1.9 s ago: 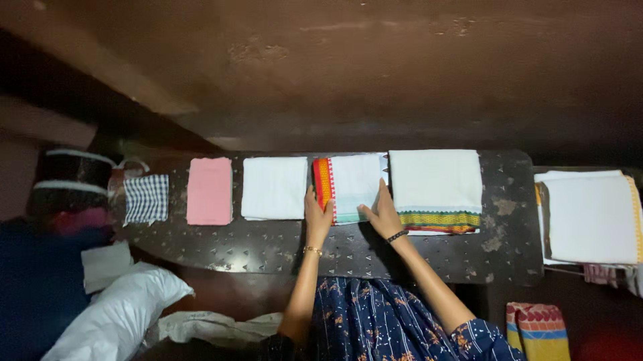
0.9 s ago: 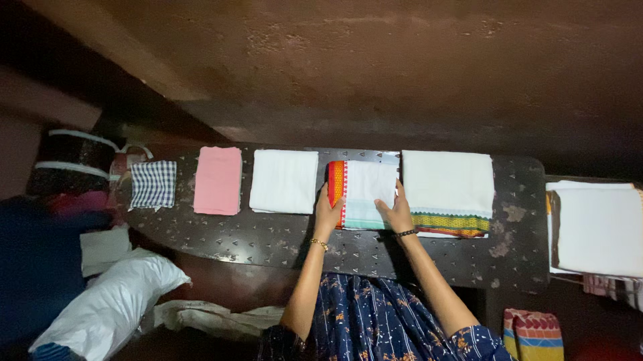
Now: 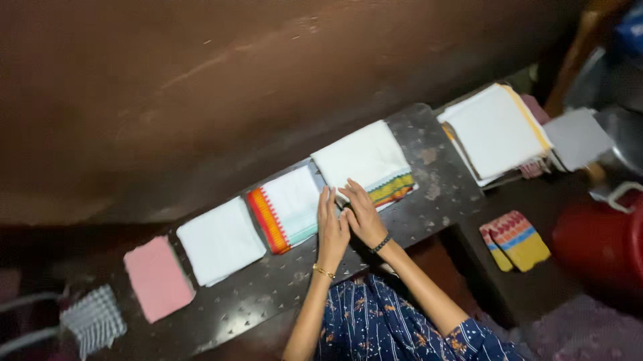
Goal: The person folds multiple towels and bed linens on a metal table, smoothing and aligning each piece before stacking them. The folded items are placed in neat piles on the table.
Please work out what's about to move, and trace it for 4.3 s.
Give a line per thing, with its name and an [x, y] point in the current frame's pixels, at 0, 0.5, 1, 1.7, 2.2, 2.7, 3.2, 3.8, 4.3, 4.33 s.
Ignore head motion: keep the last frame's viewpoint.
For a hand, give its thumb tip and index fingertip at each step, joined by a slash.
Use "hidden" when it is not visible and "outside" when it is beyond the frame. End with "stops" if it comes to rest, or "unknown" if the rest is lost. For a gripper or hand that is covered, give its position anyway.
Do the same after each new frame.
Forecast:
plain white folded towel: [221, 241] [221, 241] [221, 241] [221, 241] [221, 241] [221, 241] [221, 241] [227, 236] [252, 224] [261, 220]
left hand: [344, 211]/[332, 188] [446, 201]/[436, 175] [468, 170]/[443, 155] [477, 173]/[447, 156] [403, 185]/[364, 177] [303, 237]/[268, 243] [217, 253]/[185, 253] [227, 248]/[194, 250] [238, 240]/[231, 235] [246, 236]/[239, 230]
right hand: [347, 209]/[341, 188] [461, 180]/[471, 159] [498, 159]/[530, 133] [515, 152]/[538, 126] [428, 181]/[425, 149] [333, 237]/[316, 214] [248, 251]/[246, 220] [247, 251]/[247, 217] [277, 222]/[275, 190] [284, 217]/[282, 185]

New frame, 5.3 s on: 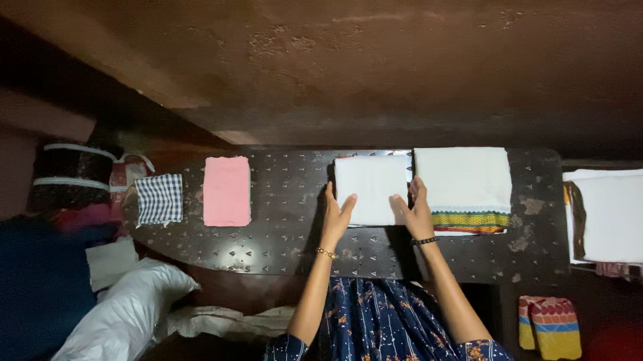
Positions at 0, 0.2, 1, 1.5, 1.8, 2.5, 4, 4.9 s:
white towel with red-orange and mint border: hidden hidden hidden [429, 181] [416, 172] hidden hidden hidden
plain white folded towel: [372, 191] [371, 190] [462, 189] [469, 190] [454, 187] [281, 187] [286, 171] [286, 171]
cream cloth with green and yellow border: [463, 190] [463, 190] [463, 190] [463, 190] [410, 182] [283, 190] [315, 167] [315, 167]
left hand: [355, 196]/[328, 183] [355, 195]/[334, 183] [443, 191]/[406, 179] [455, 199]/[413, 176] [436, 196]/[414, 179] [255, 193]/[242, 177] [358, 220]/[347, 187] [538, 273]/[531, 244]
right hand: [395, 197]/[418, 177] [388, 199]/[408, 179] [485, 193]/[501, 173] [485, 192]/[510, 183] [473, 191]/[479, 183] [297, 196]/[315, 168] [382, 212]/[374, 194] [579, 276]/[564, 259]

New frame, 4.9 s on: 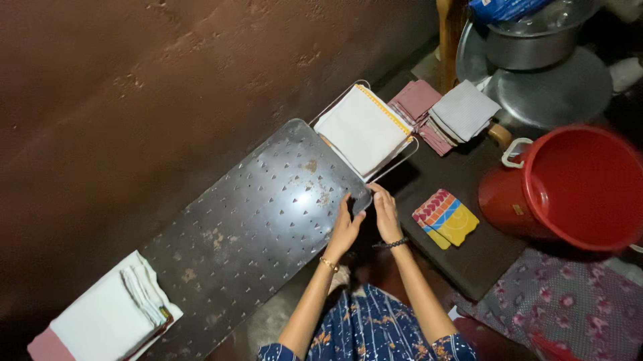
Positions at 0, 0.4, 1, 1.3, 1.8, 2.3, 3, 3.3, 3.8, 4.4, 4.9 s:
white towel with thin yellow trim: [363, 129] [363, 129] [371, 130] [367, 131] [363, 137] [283, 187] [265, 180] stops
left hand: [362, 214]/[347, 194] [349, 154]/[325, 135] [349, 132]/[339, 125] [370, 145]/[363, 140] [359, 152]/[350, 148] [276, 199]/[262, 199] [301, 184]/[269, 170] [351, 166]/[329, 151] [368, 150]/[336, 140] [354, 133]/[331, 125] [368, 119]/[362, 108]
right hand: [379, 196]/[370, 188] [375, 164]/[377, 149] [364, 145]/[371, 122] [381, 131]/[397, 104] [385, 127]/[390, 105] [306, 179]/[303, 168] [316, 158]/[315, 141] [353, 140]/[356, 119] [383, 131]/[396, 101] [375, 133]/[377, 106] [384, 127]/[399, 90]

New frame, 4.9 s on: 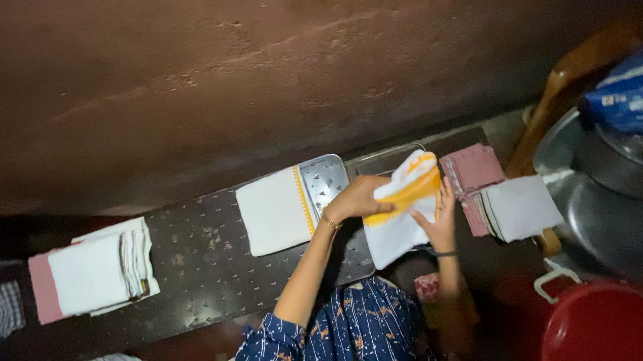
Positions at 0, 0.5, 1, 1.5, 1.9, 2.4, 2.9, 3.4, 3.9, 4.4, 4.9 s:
white towel with thin yellow trim: [275, 211] [275, 211] [275, 211] [275, 211] [275, 211] [285, 201] [212, 229] [179, 245] [175, 247] [161, 254] [161, 254]
white cloth with wide yellow band: [404, 209] [308, 236] [168, 255] [155, 255] [91, 259] stops
left hand: [394, 209]/[395, 190] [265, 221]/[264, 200] [166, 268]/[159, 253] [174, 266]/[149, 251] [225, 274]/[219, 248] [277, 221]/[258, 207] [198, 246]/[193, 232] [169, 255]/[165, 246] [172, 256]/[147, 248] [175, 254]/[149, 240] [183, 250]/[165, 232]
right hand: [411, 212]/[444, 180] [343, 214]/[338, 198] [219, 234]/[223, 223] [219, 243]/[229, 220] [254, 226]/[261, 206] [295, 209]/[327, 181] [241, 228]/[250, 212] [211, 242]/[218, 220] [211, 243]/[216, 221] [198, 252]/[195, 230] [185, 255]/[181, 230]

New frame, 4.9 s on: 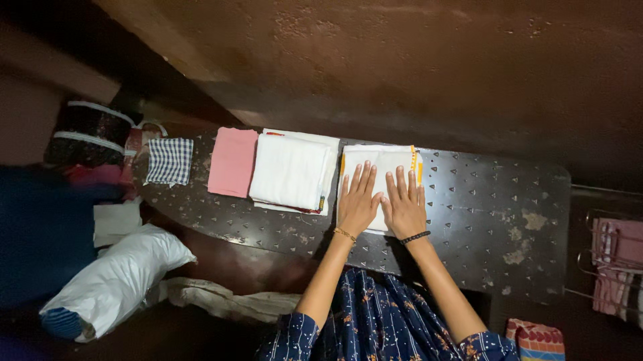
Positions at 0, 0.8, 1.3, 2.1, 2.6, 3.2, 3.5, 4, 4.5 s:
white towel with red-orange and mint border: hidden hidden [271, 137] [275, 141] [269, 141] [266, 142] [264, 143] [270, 152] [404, 153]
plain white folded towel: [289, 171] [289, 171] [289, 171] [294, 177] [285, 178] [284, 178] [279, 180] [296, 189] [436, 200]
left hand: [381, 193]/[373, 167] [327, 192]/[316, 169] [275, 180]/[254, 159] [282, 180]/[267, 164] [275, 183]/[256, 162] [271, 170]/[259, 157] [260, 174]/[258, 162] [273, 191]/[278, 181] [411, 204]/[403, 190]
right hand: [383, 199]/[390, 174] [346, 206]/[353, 176] [308, 190]/[334, 168] [303, 187]/[332, 167] [294, 190]/[315, 172] [297, 191]/[319, 169] [293, 194]/[306, 172] [307, 207]/[320, 180] [460, 218]/[477, 198]

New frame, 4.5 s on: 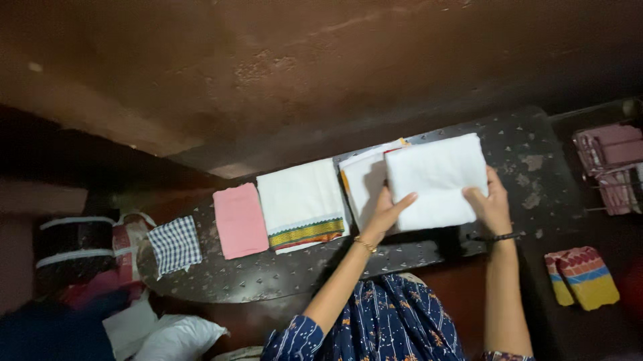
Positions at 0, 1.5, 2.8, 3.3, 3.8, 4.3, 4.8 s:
white towel with red-orange and mint border: [392, 152] [439, 165] stops
plain white folded towel: [438, 183] [487, 169] stops
white towel with thin yellow trim: [368, 185] [392, 189] [391, 190] [391, 189] [375, 193] [301, 213] [300, 207]
white cloth with wide yellow band: [346, 182] [351, 174] [351, 175] [350, 174] [329, 171] [333, 182] [336, 181]
left hand: [418, 195]/[404, 185] [374, 197]/[352, 183] [379, 197]/[358, 183] [378, 201]/[349, 186] [348, 197]/[323, 186] [275, 215]/[256, 206] [344, 196]/[323, 175]
right hand: [466, 190]/[473, 167] [408, 188]/[430, 160] [413, 185]/[429, 166] [403, 192]/[433, 163] [390, 191]/[400, 172] [314, 208]/[324, 180] [364, 192]/[372, 169]

